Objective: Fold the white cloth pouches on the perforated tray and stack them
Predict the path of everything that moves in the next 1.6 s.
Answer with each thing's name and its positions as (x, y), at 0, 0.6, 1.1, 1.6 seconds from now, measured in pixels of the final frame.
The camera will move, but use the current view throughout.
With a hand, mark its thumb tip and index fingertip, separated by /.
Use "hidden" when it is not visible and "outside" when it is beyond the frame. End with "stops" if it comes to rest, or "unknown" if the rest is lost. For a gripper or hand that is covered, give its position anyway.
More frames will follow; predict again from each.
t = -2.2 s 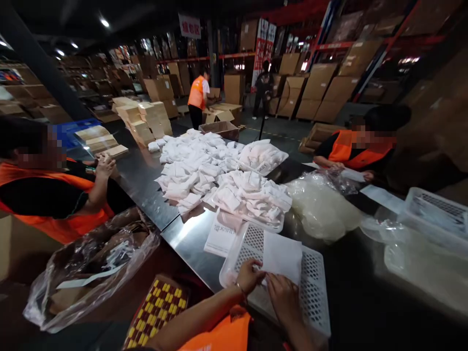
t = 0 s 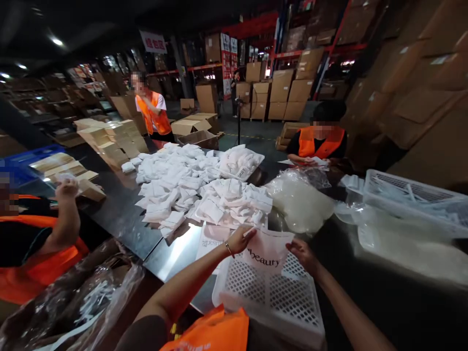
white printed cloth pouch: (267, 250) (262, 256) stops
left hand: (256, 230)/(254, 241) (249, 269)/(255, 264) (245, 264)/(248, 265) (243, 250)/(242, 262)

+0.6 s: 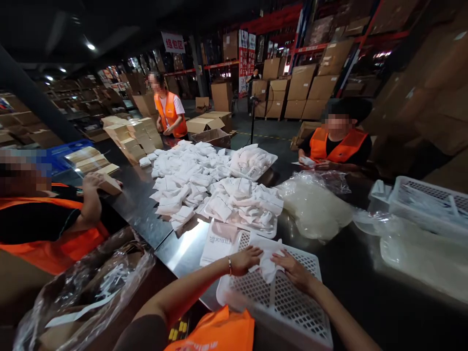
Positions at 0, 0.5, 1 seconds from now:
left hand: (254, 271)/(261, 266) (250, 264)/(254, 267) (249, 251)/(247, 262)
right hand: (279, 268)/(269, 262) (284, 281)/(280, 274) (291, 273)/(287, 279)

